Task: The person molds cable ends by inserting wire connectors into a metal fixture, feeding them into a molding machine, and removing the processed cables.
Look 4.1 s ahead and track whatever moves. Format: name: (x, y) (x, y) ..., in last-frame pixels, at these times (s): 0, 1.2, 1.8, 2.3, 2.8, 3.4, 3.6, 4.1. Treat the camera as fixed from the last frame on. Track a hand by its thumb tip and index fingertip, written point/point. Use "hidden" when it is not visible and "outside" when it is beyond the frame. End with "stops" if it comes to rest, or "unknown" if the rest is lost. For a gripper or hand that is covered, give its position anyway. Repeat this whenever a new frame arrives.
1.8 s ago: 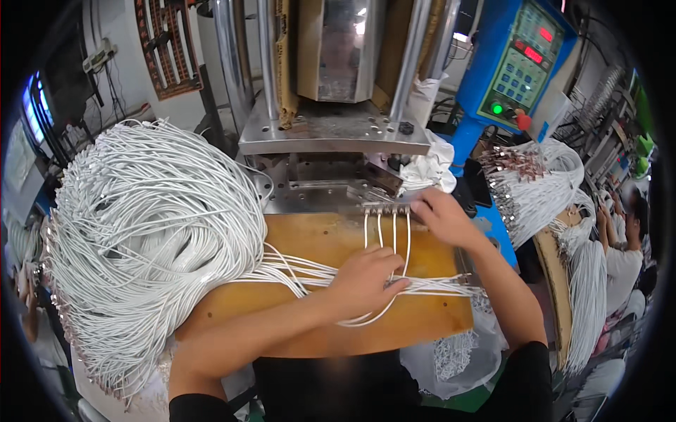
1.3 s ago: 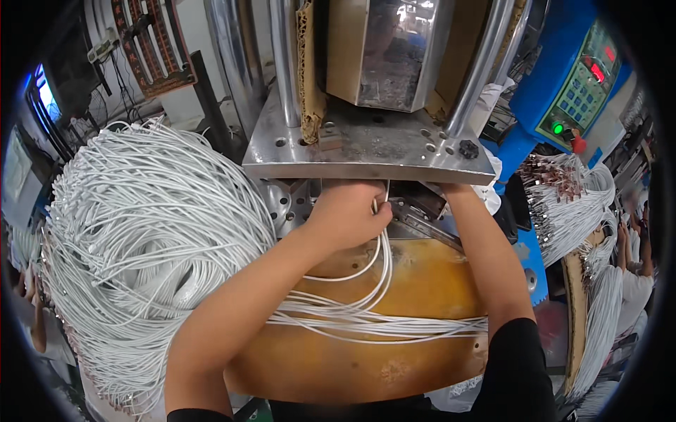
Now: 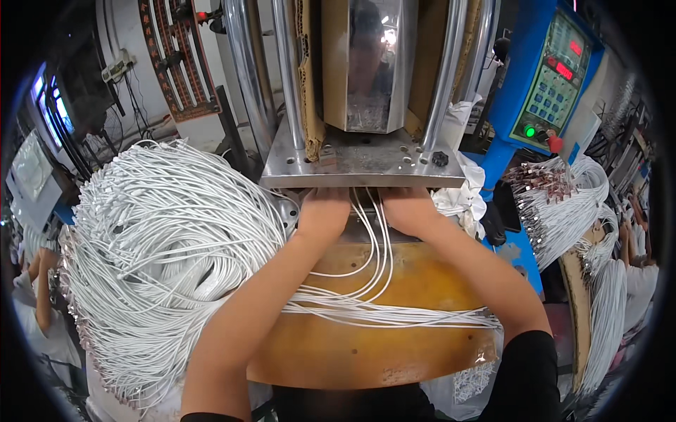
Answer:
metal fixture bar: (417, 235) (417, 235) (417, 235) (417, 235) hidden hidden hidden (429, 256)
set of four white cables: (378, 258) (381, 245) stops
set of four white cables: hidden hidden hidden (398, 317) (381, 314) (391, 371) (389, 349) (388, 348)
left hand: (338, 202)/(340, 182) (277, 368)/(282, 337) (413, 336)/(415, 306) (394, 301)/(389, 298) (388, 288)/(377, 291) (458, 307)/(456, 317) (447, 270)/(448, 278) (423, 279)/(426, 280)
right hand: (380, 199)/(376, 185) (439, 358)/(442, 325) (421, 351)/(431, 304) (444, 310)/(446, 293) (464, 289)/(462, 274) (489, 256)/(476, 232) (462, 249)/(455, 229) (437, 263)/(427, 267)

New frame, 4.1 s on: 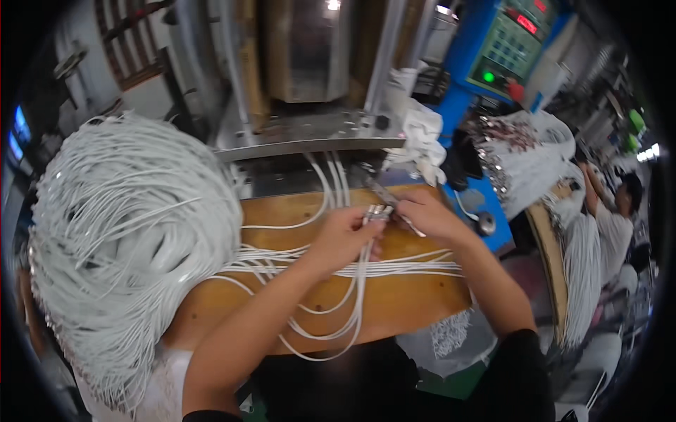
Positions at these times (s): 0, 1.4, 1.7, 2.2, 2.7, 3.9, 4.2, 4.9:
metal fixture bar: hidden hidden hidden hidden hidden hidden (326, 172) (385, 185)
metal fixture bar: (387, 198) (378, 218) (382, 202) (381, 223) (390, 210) (394, 224) (394, 224) (371, 192)
set of four white cables: (332, 195) (332, 195) (332, 195) (332, 195) (345, 197) (331, 205) (285, 242) hidden
set of four white cables: (354, 301) (355, 307) (352, 292) (352, 309) (373, 296) (365, 299) (365, 299) (363, 274)
white plastic molding runner: hidden hidden hidden hidden hidden hidden (348, 178) (369, 185)
left hand: (383, 225)/(386, 226) (369, 233)/(369, 245) (345, 215)/(347, 226) (356, 229)/(357, 242) (345, 156)/(340, 160) (347, 164)/(352, 172) (289, 267)/(293, 265) (372, 208)/(356, 181)
right hand: (396, 208)/(387, 214) (380, 242)/(372, 222) (380, 229)/(374, 218) (381, 246)/(375, 228) (413, 218)/(411, 209) (375, 127)/(376, 119) (363, 171)/(377, 174) (406, 195)/(408, 190)

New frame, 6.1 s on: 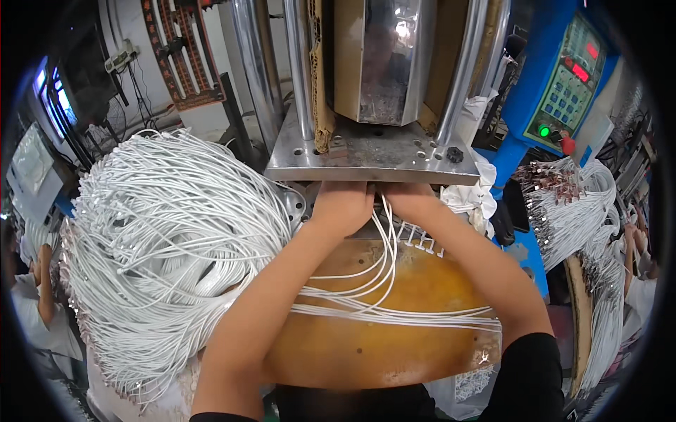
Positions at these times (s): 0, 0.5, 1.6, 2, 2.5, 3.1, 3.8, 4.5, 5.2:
metal fixture bar: (438, 238) (438, 238) (438, 238) (438, 238) (438, 238) hidden hidden (436, 240) (415, 258)
set of four white cables: hidden hidden hidden (408, 301) (420, 300) (417, 299) (397, 346) (391, 341) (381, 354)
white plastic molding runner: (420, 241) (420, 241) (420, 241) (420, 241) (530, 311) hidden hidden hidden hidden
left hand: (368, 193)/(363, 174) (289, 374)/(292, 340) (417, 330)/(414, 318) (404, 312)/(401, 306) (400, 309)/(395, 305) (406, 291)/(396, 293) (455, 306)/(453, 314) (431, 268)/(428, 282) (425, 297)/(420, 305)
right hand: (378, 189)/(373, 177) (445, 365)/(453, 327) (438, 323)/(434, 286) (444, 271)/(451, 244) (523, 292)/(529, 286) (460, 286)/(459, 269) (453, 288)/(453, 266) (456, 260)/(451, 249) (433, 273)/(420, 259)

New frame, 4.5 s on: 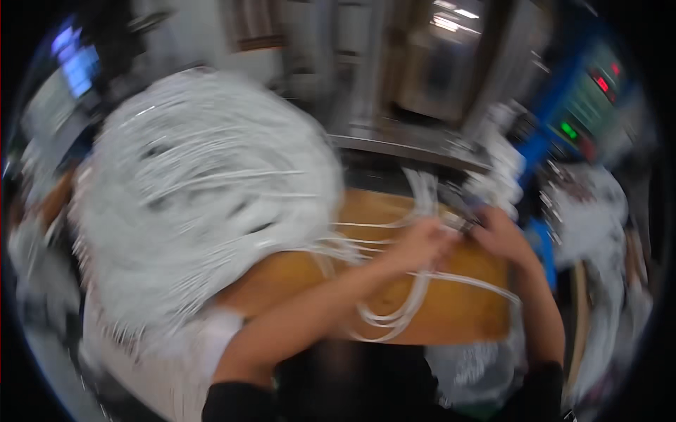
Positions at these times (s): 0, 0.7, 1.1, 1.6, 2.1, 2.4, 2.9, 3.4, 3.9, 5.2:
metal fixture bar: (461, 209) (445, 216) (446, 218) (445, 221) (451, 220) (445, 225) (457, 225) (465, 243) (465, 243) hidden
metal fixture bar: hidden hidden hidden hidden hidden hidden hidden hidden (430, 159) (459, 204)
set of four white cables: (423, 198) (423, 198) (423, 198) (423, 198) (423, 198) (423, 198) (423, 198) (414, 203) (422, 229) hidden
set of four white cables: (410, 301) (401, 312) (408, 308) (413, 308) (419, 301) (414, 303) (424, 298) (425, 306) (425, 306) (410, 226)
white plastic molding runner: hidden hidden hidden hidden hidden hidden hidden hidden (425, 164) (451, 204)
left hand: (454, 234)/(450, 247) (448, 258)/(442, 266) (449, 247)/(441, 259) (440, 247)/(436, 258) (432, 228)/(430, 240) (433, 237)/(430, 248) (432, 231)/(429, 231) (418, 175)/(424, 178) (433, 212)/(432, 225) (432, 189)/(422, 190)
right hand: (475, 232)/(471, 222) (458, 235)/(446, 222) (461, 235)/(448, 226) (455, 248)/(451, 234) (458, 247)/(456, 235) (454, 251)/(453, 237) (463, 242)/(463, 236) (431, 144)/(435, 132) (443, 162)/(447, 161) (442, 141)/(441, 134)

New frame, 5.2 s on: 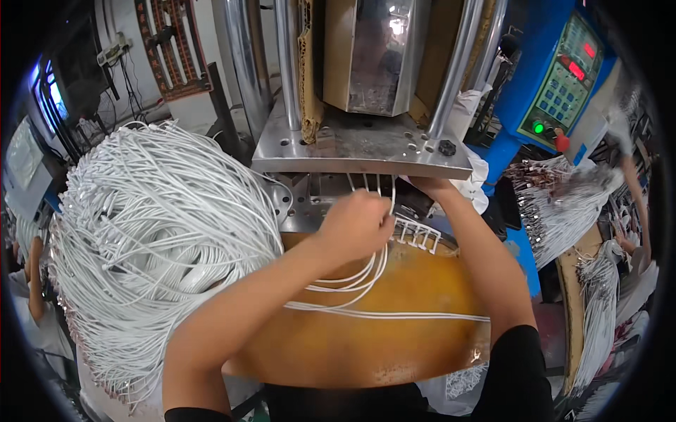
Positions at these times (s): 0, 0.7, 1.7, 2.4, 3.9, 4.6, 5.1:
white plastic molding runner: (416, 235) (416, 235) (416, 235) (403, 230) hidden hidden hidden
thick bundle of white cables: hidden (566, 201) (566, 201) (566, 201) (578, 194) hidden hidden
left hand: (391, 221)/(380, 223) (359, 194)/(354, 167) (260, 368)/(272, 342) (368, 377)/(371, 345) (441, 372)/(465, 336) unknown
right hand: (403, 160)/(401, 152) (371, 190)/(364, 182) (439, 359)/(430, 334) (405, 239)/(411, 225) (598, 194)/(603, 201) unknown

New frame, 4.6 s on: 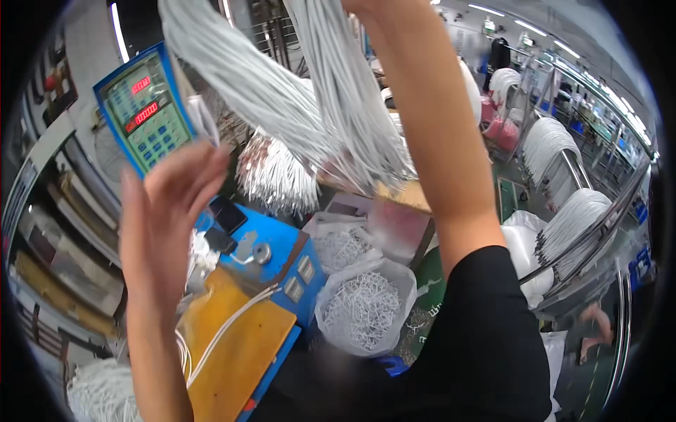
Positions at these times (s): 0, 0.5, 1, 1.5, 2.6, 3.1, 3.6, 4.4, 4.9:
metal fixture bar: (181, 306) (181, 306) (181, 306) (181, 306) (181, 306) (181, 306) (181, 306) (181, 306) (203, 309)
thick bundle of white cables: (317, 69) (222, 291) hidden outside (181, 399) stops
right hand: outside (284, 388)/(239, 330) outside (261, 399)/(241, 401) (247, 362)/(198, 345) unknown

